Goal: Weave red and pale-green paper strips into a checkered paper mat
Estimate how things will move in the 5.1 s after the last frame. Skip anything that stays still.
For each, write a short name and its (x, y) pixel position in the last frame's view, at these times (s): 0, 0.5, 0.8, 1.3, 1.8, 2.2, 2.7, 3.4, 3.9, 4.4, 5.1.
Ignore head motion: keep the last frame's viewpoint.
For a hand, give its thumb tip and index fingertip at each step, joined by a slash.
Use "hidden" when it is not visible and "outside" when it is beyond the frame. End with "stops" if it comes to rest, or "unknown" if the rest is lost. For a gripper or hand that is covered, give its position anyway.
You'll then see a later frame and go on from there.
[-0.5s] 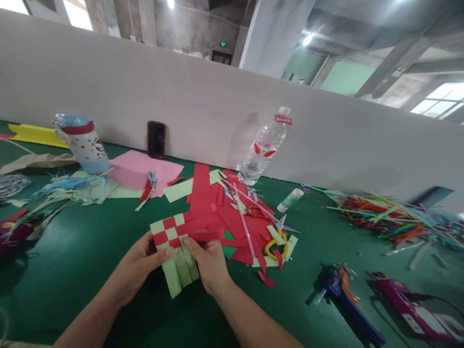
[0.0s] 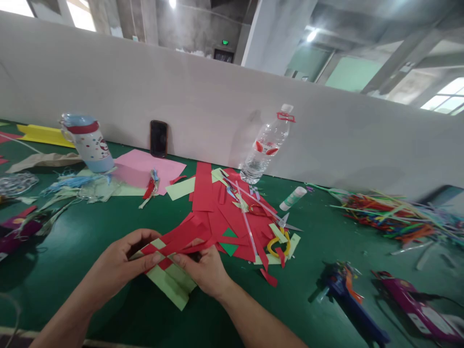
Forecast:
red and pale-green woven paper mat: (171, 259) (167, 275) (168, 275) (173, 286) (173, 289) (171, 253) (147, 295) (157, 272) (158, 271) (158, 270) (165, 272)
right hand: (173, 254)/(168, 247) (168, 269)/(161, 258) (171, 269)/(165, 254) (174, 270)/(171, 264) (180, 250)/(184, 256) (167, 251)/(161, 247) (133, 310)/(128, 303) (140, 239)/(153, 230) (163, 338)/(160, 283) (161, 302)/(158, 265) (177, 251)/(172, 249)

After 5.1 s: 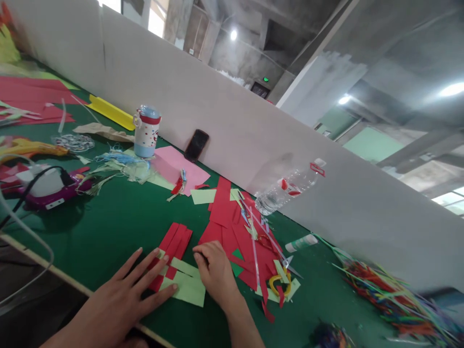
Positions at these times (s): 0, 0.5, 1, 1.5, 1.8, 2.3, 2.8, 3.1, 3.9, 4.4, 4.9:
left hand: (132, 340)/(176, 288) (132, 346)/(176, 288) outside/(176, 288) (152, 306)/(170, 250) (150, 296)/(169, 246) (178, 304)/(187, 268) (179, 310)/(188, 271) (167, 324)/(184, 277) (156, 330)/(175, 279) (145, 335)/(166, 285) (171, 329)/(190, 275)
right hand: (195, 254)/(190, 250) (184, 264)/(184, 267) (193, 254)/(185, 250) (183, 250)/(173, 239) (183, 249)/(173, 239) (186, 248)/(174, 241) (187, 248)/(174, 240) (188, 245)/(174, 238) (194, 267)/(189, 245) outside/(176, 289) outside/(178, 288)

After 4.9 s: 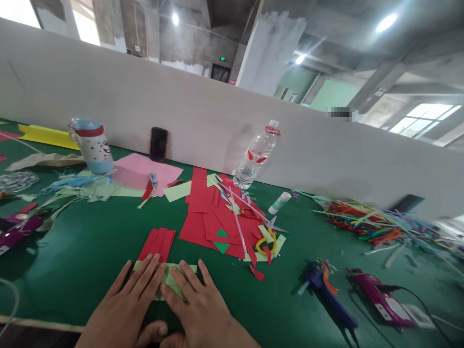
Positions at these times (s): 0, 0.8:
right hand: outside/(160, 284) (175, 305)/(168, 277)

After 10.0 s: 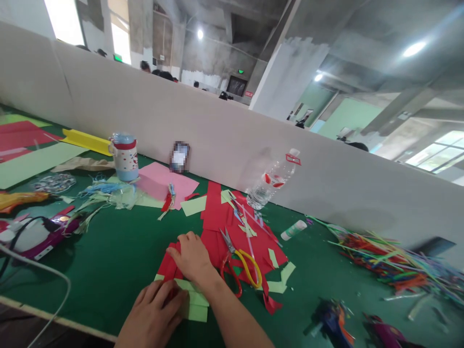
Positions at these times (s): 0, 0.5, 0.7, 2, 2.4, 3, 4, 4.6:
red and pale-green woven paper mat: (176, 284) (176, 285) (177, 284) (177, 280) (179, 276) (171, 275) (174, 270) (170, 268)
left hand: (170, 310)/(184, 295) (174, 311)/(184, 294) (175, 311)/(184, 294) (168, 274)/(166, 238) (173, 265)/(163, 235) (165, 262)/(155, 230) (166, 270)/(157, 235) (170, 262)/(171, 264)
right hand: (169, 248)/(178, 242) (164, 252)/(172, 252) (167, 245)/(170, 244) (176, 239)/(177, 243) (184, 233)/(184, 225) (171, 264)/(165, 257) (176, 241)/(176, 236) (169, 258)/(162, 257)

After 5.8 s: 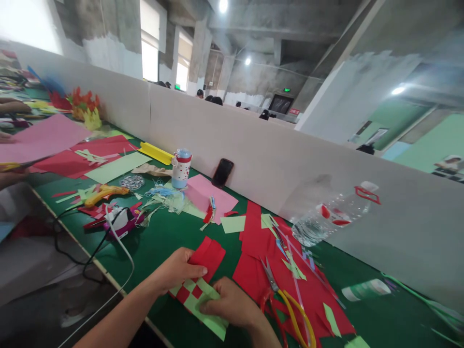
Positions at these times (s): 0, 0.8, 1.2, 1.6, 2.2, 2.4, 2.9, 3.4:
left hand: (208, 268)/(204, 274) (199, 283)/(199, 278) (201, 278)/(200, 278) (205, 275)/(202, 279) (206, 282)/(200, 282) (206, 284)/(202, 281) (206, 286)/(202, 281) (205, 281)/(200, 280)
right hand: (205, 310)/(212, 311) (202, 308)/(210, 311) (201, 310)/(203, 310) (210, 286)/(213, 302) (206, 291)/(211, 300) (206, 291)/(210, 299) (206, 291)/(210, 299) (206, 290)/(206, 297)

